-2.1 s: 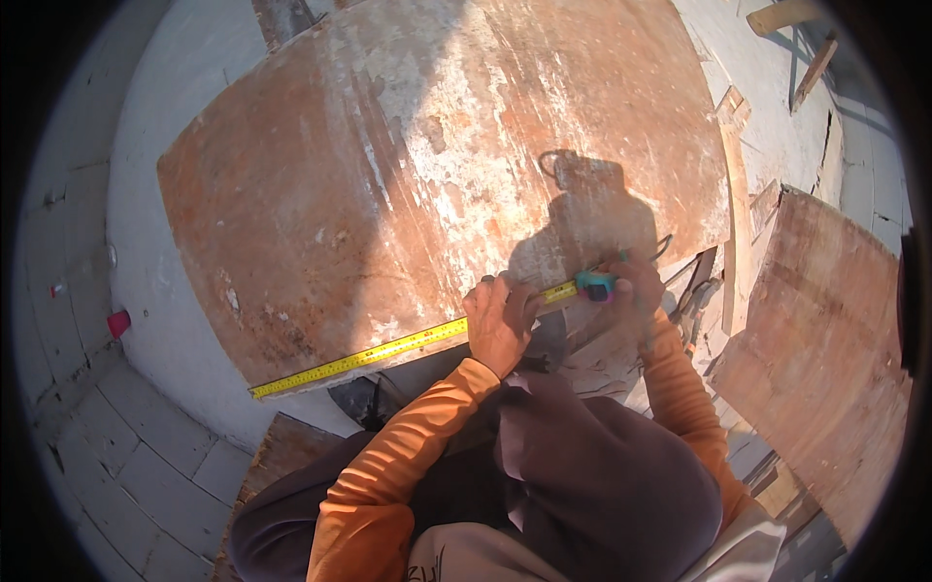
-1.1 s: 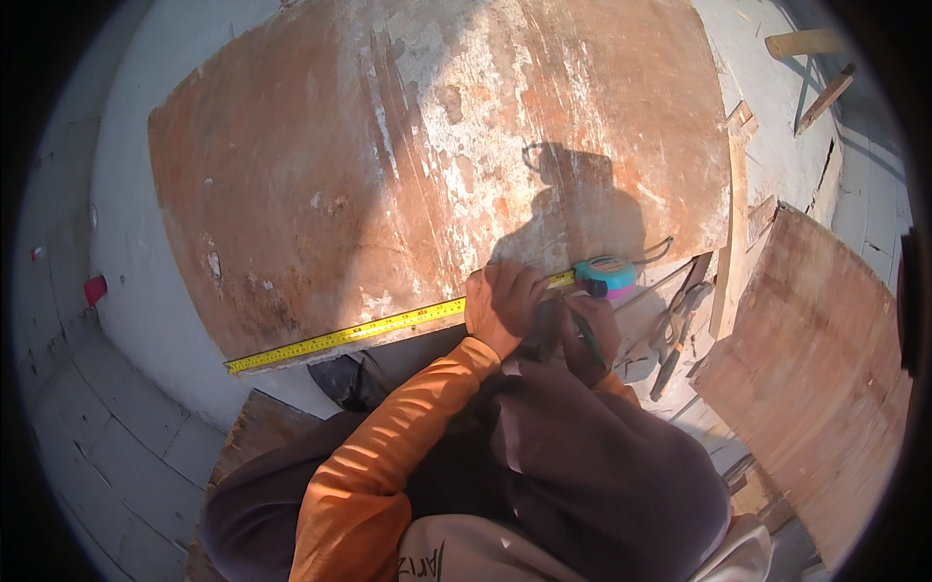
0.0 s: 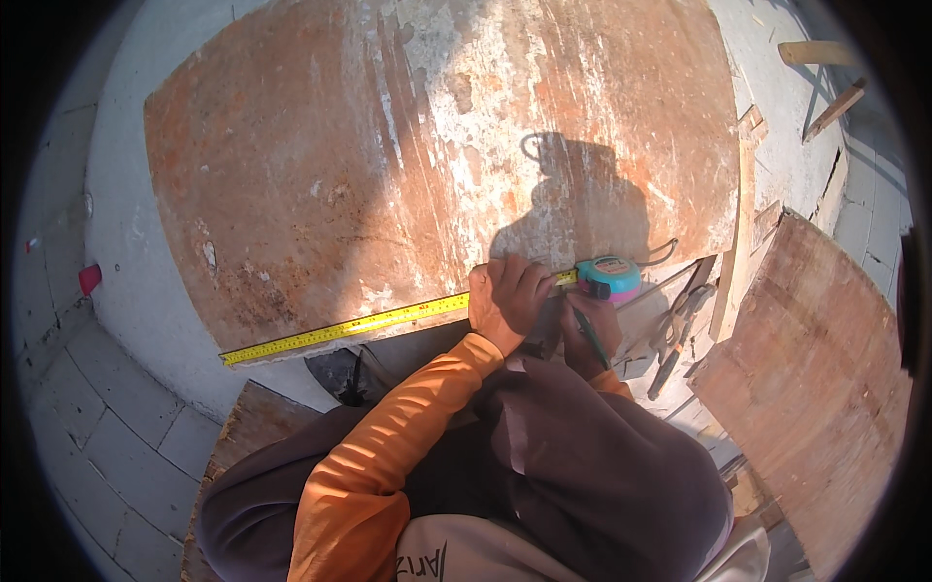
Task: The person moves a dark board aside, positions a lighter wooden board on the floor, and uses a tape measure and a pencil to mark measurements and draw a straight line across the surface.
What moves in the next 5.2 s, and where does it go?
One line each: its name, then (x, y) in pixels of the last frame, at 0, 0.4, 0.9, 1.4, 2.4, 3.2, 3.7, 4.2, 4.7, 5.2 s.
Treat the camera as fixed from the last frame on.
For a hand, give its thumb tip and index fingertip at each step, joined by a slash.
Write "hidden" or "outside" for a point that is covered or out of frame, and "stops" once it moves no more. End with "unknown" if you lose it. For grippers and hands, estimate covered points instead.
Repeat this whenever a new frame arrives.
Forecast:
teal and pink tape measure: (609, 275) (609, 275) (609, 275) (609, 275) (609, 275) (609, 275) (609, 275) (610, 277) (588, 267) (562, 265)
green pencil: (590, 335) (589, 336) (589, 335) (588, 335) (588, 334) (590, 334) (591, 341) (631, 344) (622, 315) (590, 308)
left hand: (549, 281)/(541, 273) (548, 281)/(541, 273) (550, 281)/(543, 273) (550, 281)/(543, 275) (550, 280)/(541, 275) (549, 279)/(543, 273) (551, 280)/(544, 274) (551, 280)/(543, 275) (543, 258)/(532, 252) (511, 257)/(503, 248)
right hand: (563, 307)/(572, 297) (562, 305)/(572, 296) (563, 304)/(573, 295) (563, 305)/(573, 297) (566, 304)/(574, 299) (563, 304)/(573, 298) (564, 307)/(575, 301) (614, 307)/(628, 292) (615, 274)/(601, 247) (580, 253)/(569, 248)

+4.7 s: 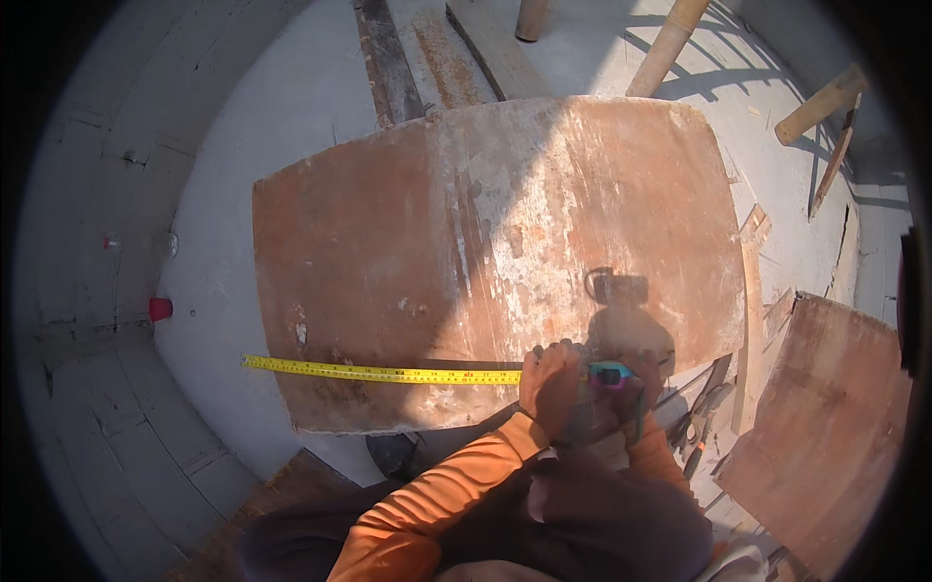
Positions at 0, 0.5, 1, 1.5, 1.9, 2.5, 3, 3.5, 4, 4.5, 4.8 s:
teal and pink tape measure: (610, 375) (587, 373) (626, 437) (639, 466) stops
green pencil: (639, 412) (612, 408) (646, 439) (698, 441) (747, 371) (697, 364) (612, 352) (580, 422) (576, 419) (576, 417) (566, 409)
short light wooden board: (751, 335) (751, 335) (751, 335) (751, 335) (748, 309) (677, 277) (537, 276) (532, 287) (531, 287) (534, 283) (526, 276)
left hand: (575, 371)/(567, 367) (549, 369)/(544, 363) (632, 266)/(642, 237) (526, 218)/(520, 197) (453, 223)/(448, 208) (530, 210)/(516, 219) (551, 223)/(480, 175) (547, 226)/(485, 179) (551, 235)/(491, 187) (557, 233)/(497, 185) (543, 229)/(490, 184)
right hand: (630, 378)/(622, 359) (602, 364)/(595, 361) (642, 419)/(637, 423) (690, 437)/(705, 431) (731, 370)/(759, 355) (654, 369)/(692, 348) (592, 335)/(616, 327) (553, 411)/(583, 395) (559, 409)/(575, 394) (571, 408)/(577, 392) (554, 403)/(563, 386)

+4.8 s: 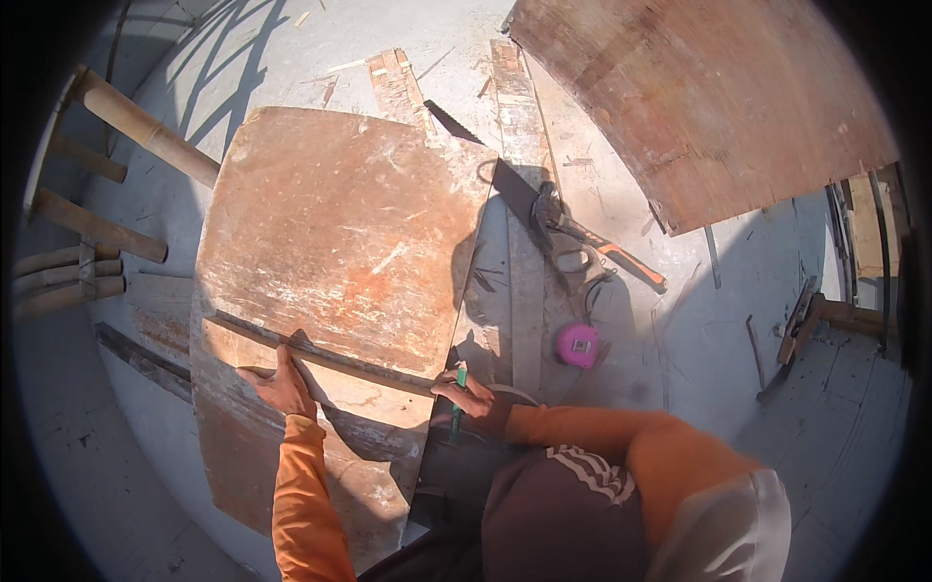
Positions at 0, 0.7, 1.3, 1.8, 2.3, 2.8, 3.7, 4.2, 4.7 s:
green pencil: (459, 396) (593, 277) (622, 259) (582, 254) (620, 247) (523, 304) (510, 318) (514, 311) (567, 273)
short light wooden board: (320, 372) (307, 388) (297, 410) (289, 420) stops
long weathered wooden strip: (526, 226) (526, 226) (526, 226) (526, 226) (526, 226) (524, 273) (514, 269) (510, 259) (512, 235)
hand saw: (513, 189) (513, 189) (513, 189) (521, 194) (552, 206) (515, 191) (515, 191) (515, 191) (504, 182)
left hand: (280, 347)/(243, 365) (262, 357)/(228, 382) (258, 374)/(229, 388) (525, 336)/(514, 326) (474, 391)/(488, 383) (486, 406)/(482, 406) (500, 464)/(464, 438) (515, 460)/(496, 458) (510, 469)/(499, 459)
right hand: (448, 403)/(430, 391) (575, 266)/(593, 253) (599, 253)/(604, 245) (564, 259)/(575, 248) (602, 241)/(613, 235) (543, 316)/(518, 314) (521, 322)/(498, 325) (530, 324)/(509, 324) (540, 278)/(554, 255)

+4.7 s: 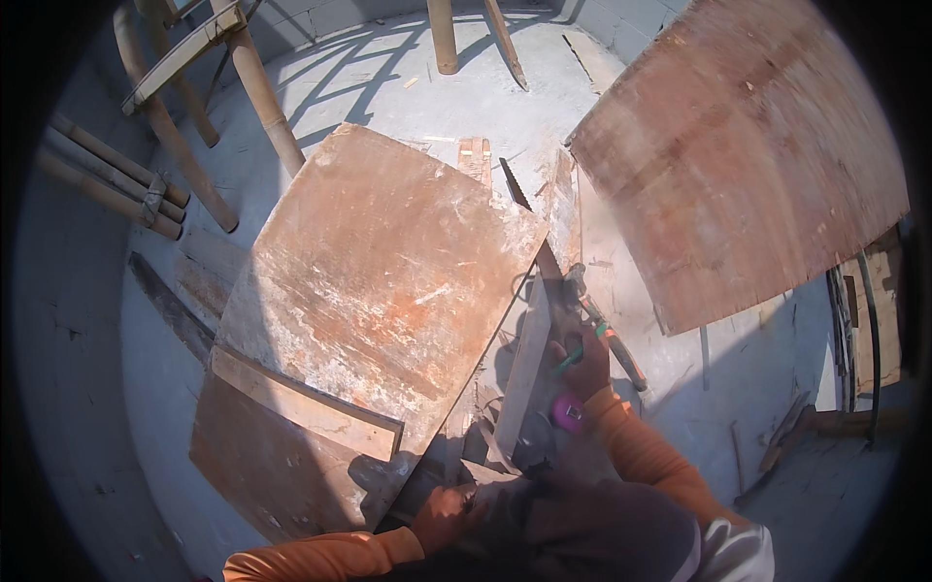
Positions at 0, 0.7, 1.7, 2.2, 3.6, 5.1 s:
green pencil: (581, 348) (631, 346) (644, 357) (463, 256) (668, 292) (504, 450)
short light wooden board: (303, 406) (303, 406) (303, 406) (303, 406) (556, 223) (562, 237)
long weathered wooden strip: (542, 306) (544, 321) (395, 326) (323, 386) (596, 134) (334, 372)
hand saw: (546, 259) (597, 261) (626, 271) (620, 279) stops
left hand: (491, 507)/(483, 496) (471, 506)/(470, 489) (246, 459)/(252, 451) (172, 480)/(180, 475) (569, 274)/(543, 226) (298, 320)/(268, 348)
right hand: (557, 347)/(574, 330) (627, 331)/(634, 322) (644, 335)/(650, 335) (441, 289)/(442, 252) (653, 257)/(659, 274) (488, 452)/(484, 432)

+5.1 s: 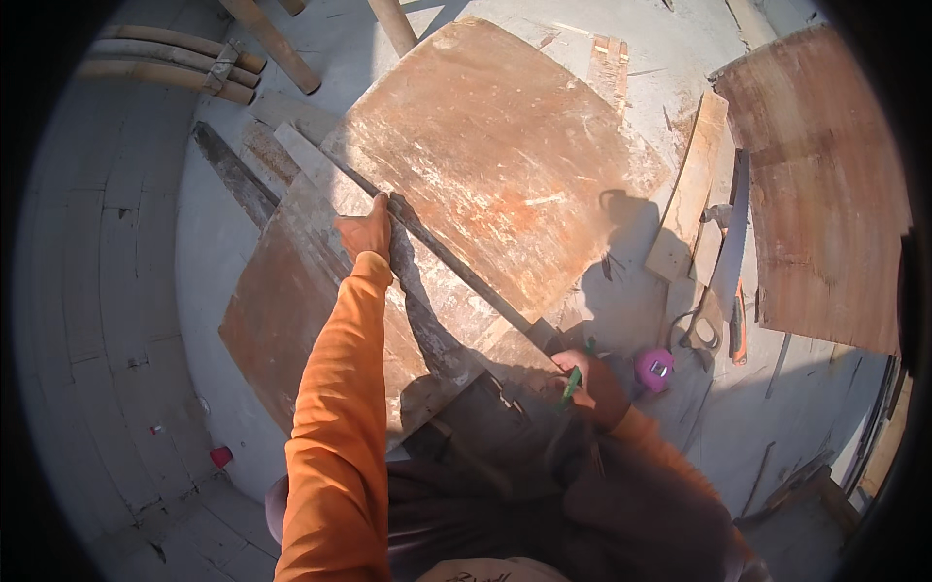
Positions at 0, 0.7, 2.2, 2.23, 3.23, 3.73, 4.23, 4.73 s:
long weathered wooden strip: (412, 255) (421, 267) stops
left hand: (386, 194)/(345, 219) (402, 211)/(356, 226) (404, 215)/(360, 228) stops
right hand: (554, 382)/(557, 360) (557, 398)/(562, 385) stops

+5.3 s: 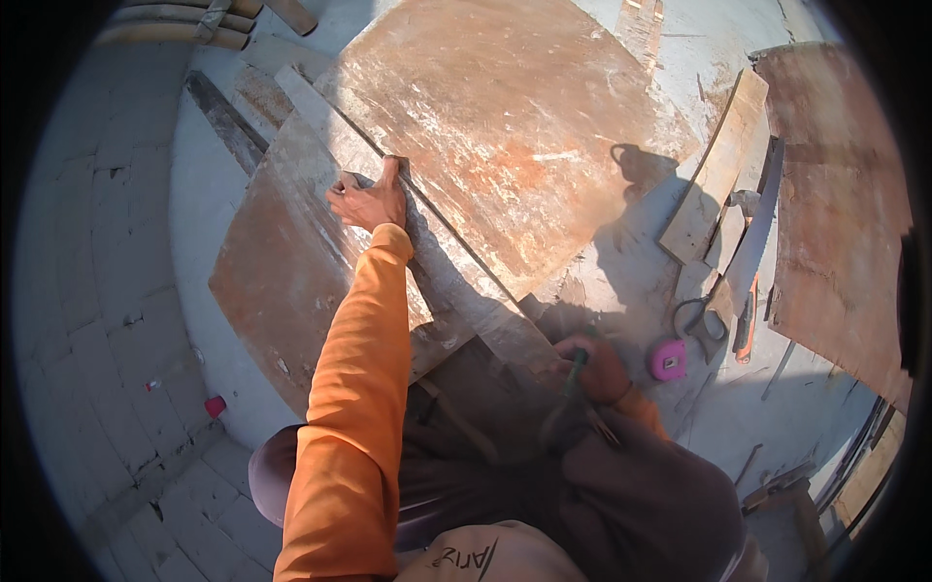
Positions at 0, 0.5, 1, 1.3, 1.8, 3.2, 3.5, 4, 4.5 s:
green pencil: (575, 370) (575, 367) (574, 367) (573, 366) (576, 366) (340, 68) (350, 65) (342, 64) (331, 74)
long weathered wooden strip: (415, 223) (416, 221) (413, 219) (413, 219) (414, 221) (380, 178) (386, 174) (380, 177) (382, 182)
right hand: (555, 366)/(557, 356) (553, 367)/(557, 355) (553, 365)/(557, 356) (553, 365)/(557, 356) (555, 365)/(559, 353) (323, 75)/(327, 78) (334, 74)/(352, 64) (328, 75)/(340, 68) (320, 90)/(324, 88)

